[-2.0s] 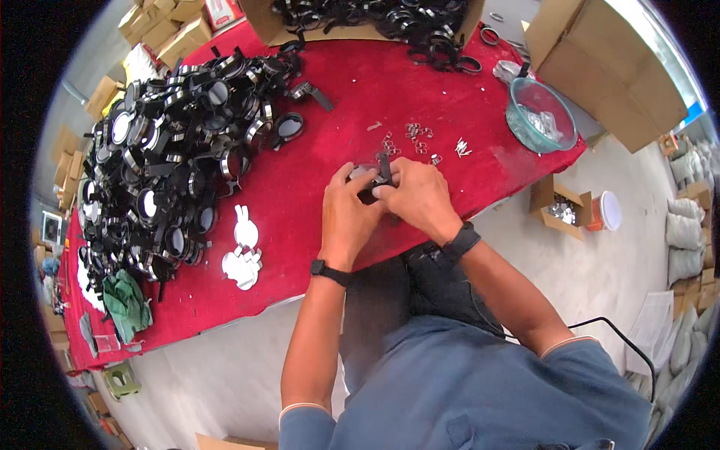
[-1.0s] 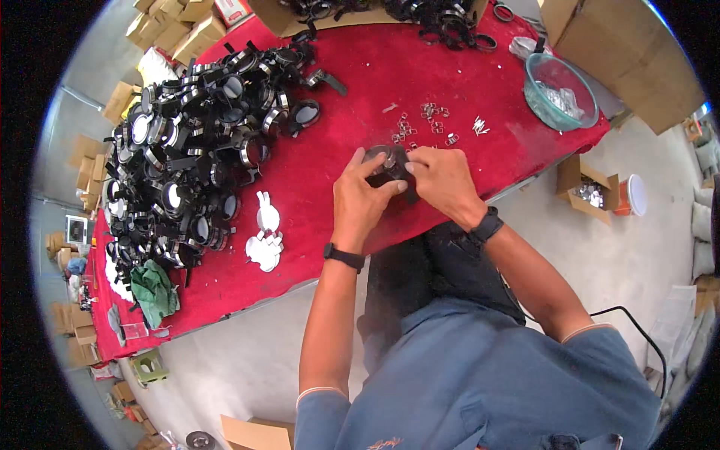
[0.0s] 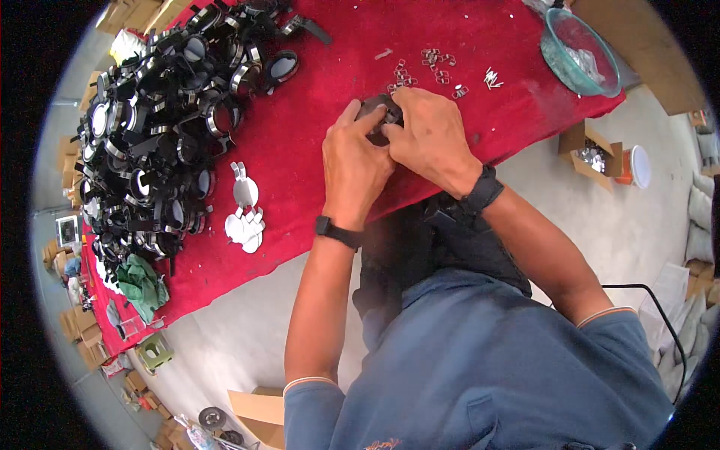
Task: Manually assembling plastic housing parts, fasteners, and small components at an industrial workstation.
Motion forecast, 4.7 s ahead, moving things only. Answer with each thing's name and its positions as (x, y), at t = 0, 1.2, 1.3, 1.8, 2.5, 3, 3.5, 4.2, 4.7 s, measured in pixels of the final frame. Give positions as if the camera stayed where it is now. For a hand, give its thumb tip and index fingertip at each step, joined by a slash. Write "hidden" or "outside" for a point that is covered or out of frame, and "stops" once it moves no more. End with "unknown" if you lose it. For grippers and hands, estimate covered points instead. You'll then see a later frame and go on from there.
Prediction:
black plastic lever tool: (393, 110) (526, 58) stops
small metal pin: hidden (391, 114) (383, 115) (378, 119) (375, 119) (379, 120) (379, 122) (383, 125) hidden
left hand: (390, 126)/(380, 107) (372, 130)/(364, 105) (374, 129)/(366, 104) (372, 134)/(364, 106) (370, 134)/(364, 107) (373, 133)/(366, 106) (373, 136)/(370, 106) (376, 137)/(373, 108) (378, 141)/(369, 104)
right hand: (390, 122)/(398, 110) (406, 106)/(405, 110) (391, 114)/(389, 121) (378, 115)/(378, 133) (380, 117)/(376, 126) (393, 138)/(387, 125) (380, 122)/(380, 132) (400, 144)/(392, 124) (473, 64)/(469, 46)

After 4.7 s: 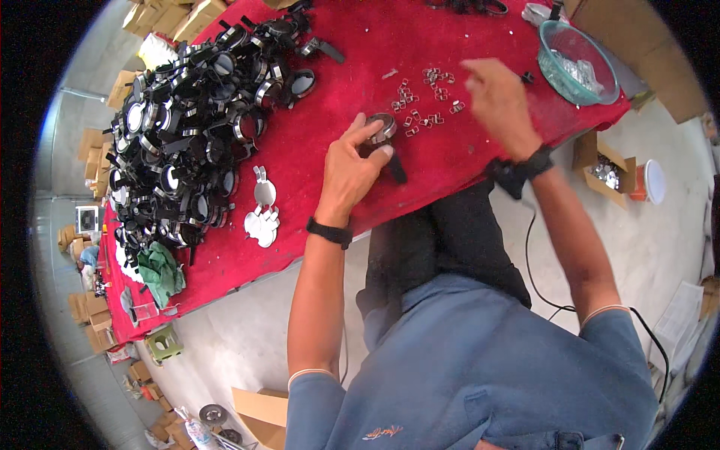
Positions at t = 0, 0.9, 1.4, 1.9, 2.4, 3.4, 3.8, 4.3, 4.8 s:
black ring handle with metal band: (384, 135) (387, 135) (391, 132) (397, 138) (389, 124) (394, 135) (379, 129) (375, 124) (167, 62)
black plastic lever tool: (525, 77) (493, 84) (497, 62) (400, 110) (398, 118) (491, 97) (490, 86) (467, 90) (516, 69)
left hand: (385, 155)/(378, 121) (394, 163)/(378, 123) (401, 158)/(383, 121) (411, 151)/(387, 118) (402, 136)/(393, 117) (404, 173)/(383, 111) (366, 186)/(373, 97) (360, 154)/(372, 102) (191, 81)/(167, 53)
right hand: (471, 82)/(467, 66) (503, 90)/(508, 90) (503, 82)/(503, 73) (410, 123)/(407, 109) (405, 134)/(413, 119) (497, 107)/(495, 98) (495, 94)/(495, 88) (470, 105)/(464, 95) (524, 75)/(531, 51)

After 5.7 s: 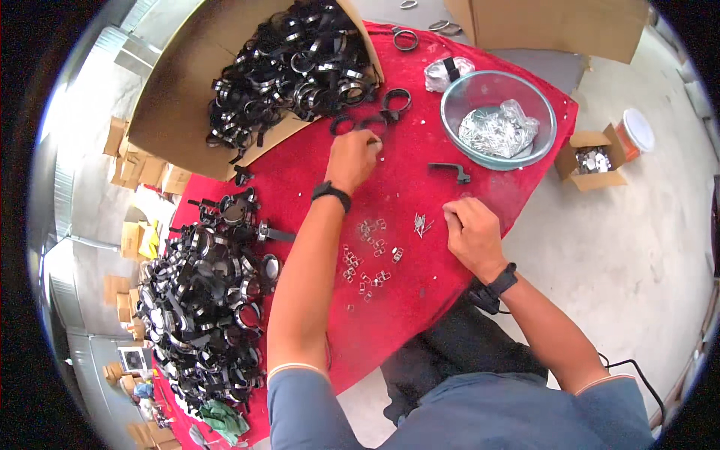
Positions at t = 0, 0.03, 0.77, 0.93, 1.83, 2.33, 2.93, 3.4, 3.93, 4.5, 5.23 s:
black ring handle with metal band: (372, 128) (376, 132) (354, 276) (342, 300) (353, 280) (339, 291) (339, 291) (346, 283) (346, 282) (349, 287) (331, 311)
round metal lid with tab: hidden hidden hidden hidden (288, 350) (316, 358) (347, 305) (344, 277) (345, 276) (348, 278) (324, 296)
left hand: (378, 144)/(377, 140) (377, 147)/(375, 143) (371, 302)/(368, 292) (363, 334)/(358, 326) (283, 350)/(286, 349) (312, 349)/(319, 346) (332, 305)/(335, 296) (354, 284)/(333, 262) (355, 286)/(335, 269) (354, 286)/(340, 270) (345, 329)/(321, 303)
right hand: (450, 213)/(451, 210) (451, 212)/(451, 209) (365, 292)/(375, 299) (362, 309)/(367, 302) (371, 305)/(379, 292) (342, 345)/(320, 330) (367, 309)/(360, 301) (351, 278)/(348, 271) (356, 283)/(357, 280) (352, 296)/(357, 287) (329, 294)/(335, 300)

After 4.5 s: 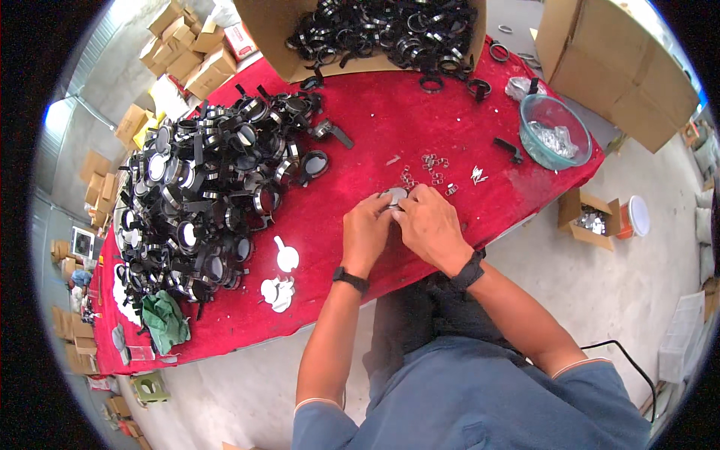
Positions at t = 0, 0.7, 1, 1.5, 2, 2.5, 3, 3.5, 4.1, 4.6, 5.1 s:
black ring handle with metal band: (395, 205) (361, 224) (364, 220) (369, 218) (393, 204) (393, 203) (394, 201) (393, 202) stops
round metal lid with tab: (396, 197) (359, 208) (363, 210) (368, 208) (390, 190) stops
small metal spring clip: hidden hidden hidden (402, 206) (396, 202) (389, 203) (392, 201) (386, 203) stops
left hand: (393, 209)/(385, 191) (368, 246)/(355, 213) (375, 247)/(359, 212) (379, 241)/(363, 208) (397, 222)/(387, 191) (387, 210)/(389, 189) (383, 206)/(386, 189) stops
right hand: (399, 210)/(404, 206) (363, 210)/(364, 219) (399, 200)/(401, 197) (402, 204)/(404, 202) (405, 199)/(404, 196) (401, 205)/(395, 204) (406, 206)/(401, 202) (496, 178)/(494, 170) (488, 176)/(488, 173) (486, 182)/(486, 177) (485, 180)/(486, 180)

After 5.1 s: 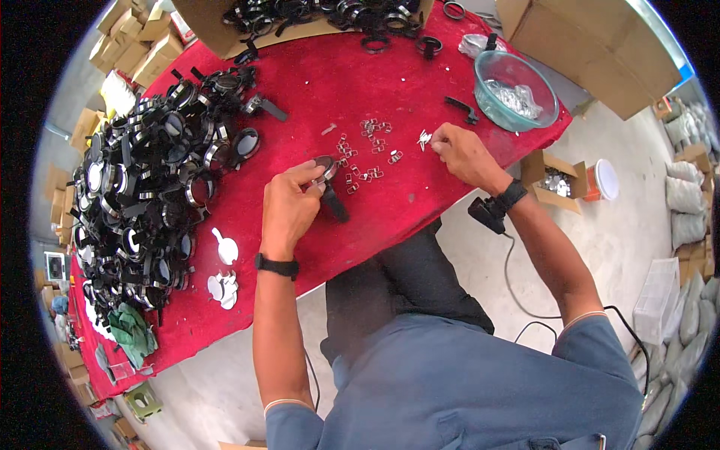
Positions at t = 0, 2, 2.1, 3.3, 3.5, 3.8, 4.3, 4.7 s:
small metal pin: (432, 143) (326, 180) stops
right hand: (436, 145)/(438, 145) (336, 180)/(329, 174) (336, 181)/(329, 175) (333, 178)/(329, 173) (331, 178)/(328, 171) (336, 177)/(339, 178) (338, 180)/(336, 177) (343, 205)/(329, 183)

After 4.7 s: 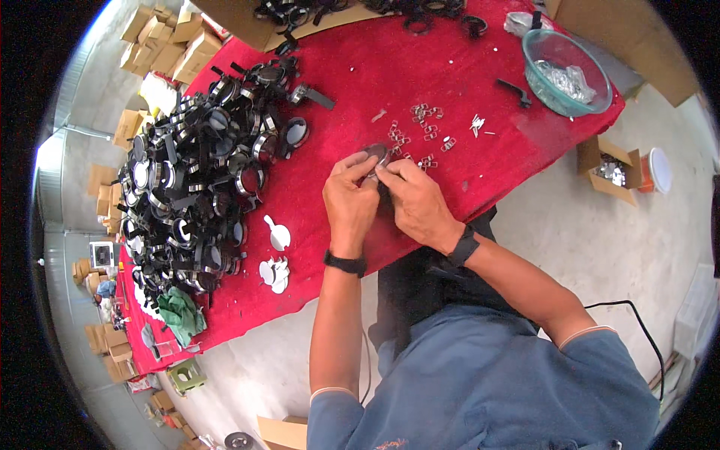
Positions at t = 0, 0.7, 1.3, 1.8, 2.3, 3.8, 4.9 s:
black plastic lever tool: (514, 91) (499, 86) (396, 154) (391, 157) (406, 160) (523, 90) (523, 90)
black ring handle with metal band: (474, 26) (474, 26) (474, 26) (474, 26) (474, 26) (474, 26) (419, 99)
left hand: (372, 173)/(373, 155) (387, 186)/(377, 153) (398, 175)/(379, 146) (392, 171)/(383, 150) (394, 179)/(373, 145) (279, 55)/(257, 29) (396, 94)/(392, 85)
right hand: (392, 193)/(378, 171) (502, 87)/(502, 87) (400, 166)/(410, 154) (390, 169)/(406, 167) (412, 162)/(412, 160) (498, 121)/(496, 109) (472, 120)/(469, 121)

